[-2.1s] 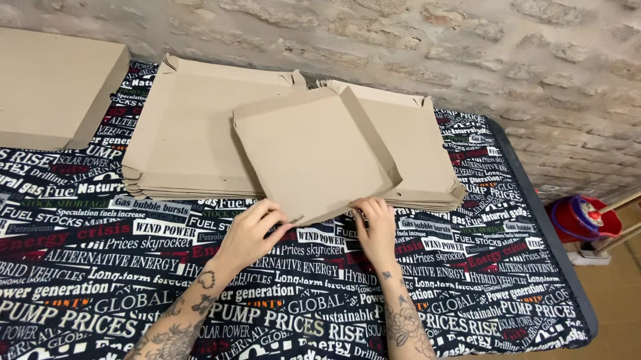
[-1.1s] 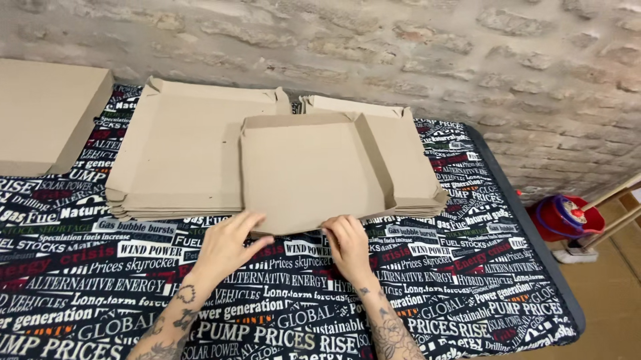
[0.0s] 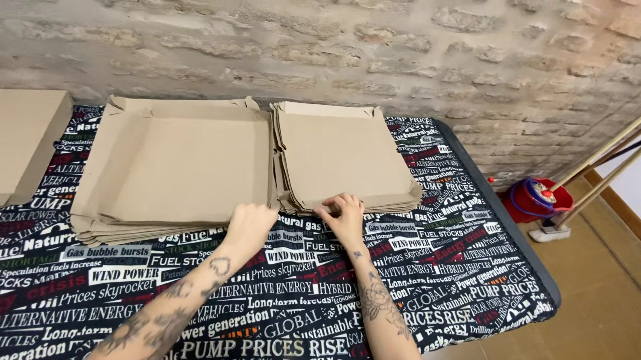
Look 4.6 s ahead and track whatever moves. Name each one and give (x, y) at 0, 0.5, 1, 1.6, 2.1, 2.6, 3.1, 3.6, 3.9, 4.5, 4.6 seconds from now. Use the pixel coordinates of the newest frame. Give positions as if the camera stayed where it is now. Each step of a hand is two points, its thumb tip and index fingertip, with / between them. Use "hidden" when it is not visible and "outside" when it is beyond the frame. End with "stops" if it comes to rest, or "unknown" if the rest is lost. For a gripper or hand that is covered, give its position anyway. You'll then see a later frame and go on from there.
brown cardboard pizza box base: (195, 168) (166, 152) stops
brown cardboard pizza box lid: (340, 158) (340, 158) (357, 155) (335, 160) (275, 164) (232, 174) (227, 171) (271, 173) (269, 201) (266, 173) (272, 168)
left hand: (265, 219)/(273, 215) (263, 181)/(267, 180) (309, 201)/(307, 186) (292, 217)/(294, 214) (243, 214)/(243, 216) (207, 206)/(209, 202) (278, 250)/(272, 237) (260, 236)/(261, 232) (210, 221)/(210, 218) (255, 233)/(258, 218) (261, 235)/(264, 227)
right hand: (316, 211)/(325, 207) (320, 208)/(321, 206) (325, 196)/(324, 197) (311, 207)/(308, 209) (318, 211)/(317, 212) (323, 237)/(326, 232) (297, 249)/(292, 219) (311, 226)/(307, 226) (374, 221)/(353, 202) (328, 218)/(328, 216) (326, 212)/(327, 211)

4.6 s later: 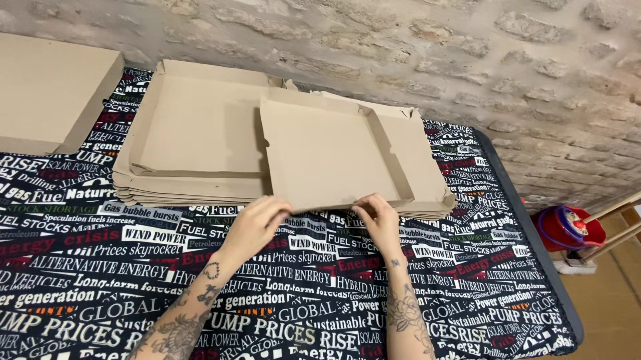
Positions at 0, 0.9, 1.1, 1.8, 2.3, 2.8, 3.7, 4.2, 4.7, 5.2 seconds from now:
brown cardboard pizza box base: (205, 123) (205, 123) (205, 123) (205, 123) (205, 123) (215, 126) (250, 116) (295, 151) (284, 182) (298, 221)
brown cardboard pizza box lid: (330, 153) (305, 149) (296, 147) (292, 154) (308, 162) (401, 114) (424, 68) (354, 85) (280, 127) (288, 167)
left hand: (288, 219)/(292, 212) (242, 187)/(249, 180) (279, 210)/(290, 198) (300, 233)/(303, 230) (309, 241)/(312, 237) (159, 181)/(152, 154) (175, 179)/(174, 177) (227, 196)/(225, 193) (217, 193)/(214, 191) (214, 198)/(193, 175)
right hand: (353, 207)/(355, 206) (352, 216)/(354, 210) (333, 223)/(332, 221) (332, 208)/(346, 194) (321, 219)/(318, 224) (362, 206)/(365, 208) (441, 153)/(445, 162) (405, 143)/(406, 137) (353, 168)/(345, 152) (332, 226)/(328, 191)

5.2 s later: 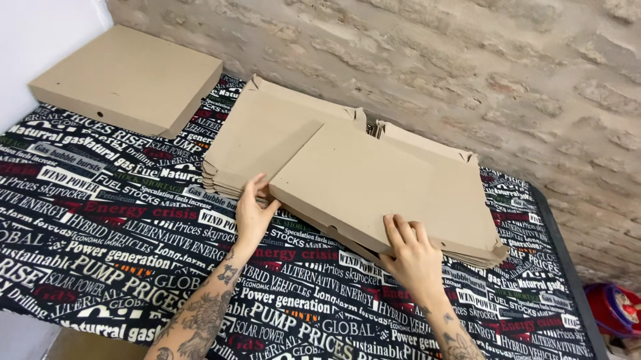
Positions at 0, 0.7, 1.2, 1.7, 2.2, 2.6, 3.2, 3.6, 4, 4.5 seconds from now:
brown cardboard pizza box lid: (353, 187) (357, 187) (350, 188) (361, 195) (352, 185) (296, 160) (289, 188) (170, 111) (121, 59) (118, 58)
left hand: (279, 202)/(266, 178) (270, 191)/(261, 164) (266, 185)/(263, 177) (280, 195)/(284, 181) (290, 258)/(265, 221) (214, 227)/(207, 210) (223, 248)/(200, 212) (165, 182)/(132, 173) (175, 113)/(133, 113) (165, 117)/(153, 102)
right hand: (384, 251)/(388, 217) (384, 274)/(422, 244) (393, 251)/(400, 235) (413, 257)/(418, 237) (394, 256)/(402, 244) (356, 232)/(370, 221) (370, 230)/(369, 214) (378, 228)/(376, 210) (372, 227)/(374, 212) (364, 229)/(367, 214)

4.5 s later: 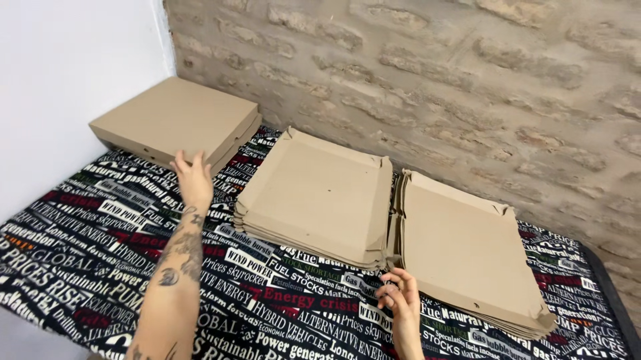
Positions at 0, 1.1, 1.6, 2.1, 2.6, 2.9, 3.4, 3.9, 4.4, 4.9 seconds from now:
brown cardboard pizza box lid: (178, 118) (201, 124) stops
brown cardboard pizza box base: (319, 195) (319, 195) (319, 195) (324, 195) (333, 189) (340, 192) (341, 198) (388, 195) (394, 234) (406, 234)
left hand: (209, 165)/(201, 152) (276, 192)/(268, 166) (357, 266)/(357, 246) (361, 256)/(357, 246) (354, 220)/(356, 218) (356, 212)/(357, 214) (361, 223)/(361, 221) (388, 274)/(393, 277) (353, 282)/(360, 290) (336, 254)/(344, 254)
right hand: (388, 285)/(392, 269) (383, 298)/(391, 281) (381, 306)/(386, 286) (380, 310)/(384, 291) (382, 309)/(387, 287) (382, 305)/(394, 274) (359, 296)/(366, 267) (361, 300)/(366, 276) (422, 294)/(415, 278) (413, 288)/(412, 287)

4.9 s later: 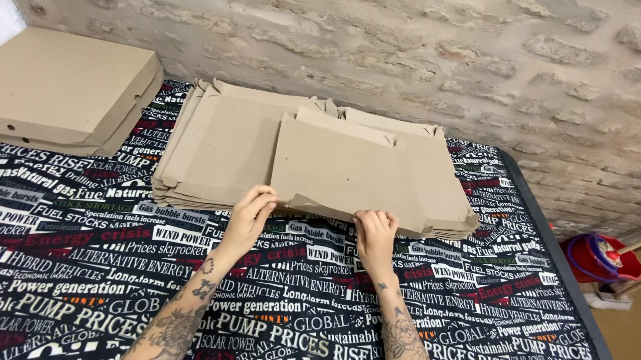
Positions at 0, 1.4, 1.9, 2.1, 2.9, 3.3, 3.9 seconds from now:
brown cardboard pizza box base: (339, 168) (317, 170) (320, 159) (333, 160) (314, 164) (313, 167) (345, 171)
left hand: (273, 203)/(282, 202) (300, 232)/(310, 214) (294, 226)/(290, 223) (288, 215)/(290, 214) (248, 188)/(251, 183) (309, 253)/(308, 235) (292, 220)/(291, 221)
right hand: (354, 218)/(353, 217) (324, 243)/(325, 243) (351, 224)/(348, 217) (359, 216)/(357, 217) (353, 233)/(353, 231) (332, 244)/(330, 231) (344, 226)/(340, 226)

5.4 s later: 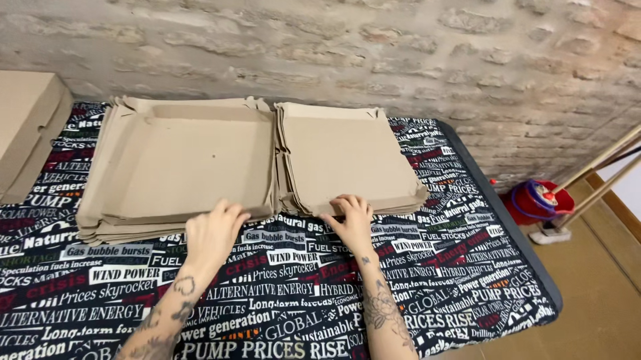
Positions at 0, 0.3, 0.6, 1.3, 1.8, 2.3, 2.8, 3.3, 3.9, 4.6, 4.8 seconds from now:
brown cardboard pizza box base: (195, 163) (182, 152) stops
brown cardboard pizza box lid: (346, 158) (346, 158) (346, 158) (363, 159) (353, 161) (354, 190) (350, 195) (320, 167) (321, 170) (338, 172) (331, 165)
left hand: (248, 217)/(241, 214) (243, 200)/(234, 197) (270, 200)/(270, 184) (321, 199)/(329, 194) (285, 201)/(285, 199) (289, 188)/(298, 187) (331, 257)/(345, 250) (283, 221)/(283, 213) (277, 212)/(281, 211) (286, 208)/(290, 202) (269, 183)/(275, 174)
right hand: (322, 216)/(331, 204) (327, 212)/(330, 207) (329, 207)/(327, 209) (349, 196)/(346, 198) (340, 222)/(343, 211) (318, 228)/(321, 231) (323, 228)/(317, 215) (344, 217)/(341, 215) (343, 218)/(341, 218) (339, 220)/(338, 220) (357, 227)/(358, 223)

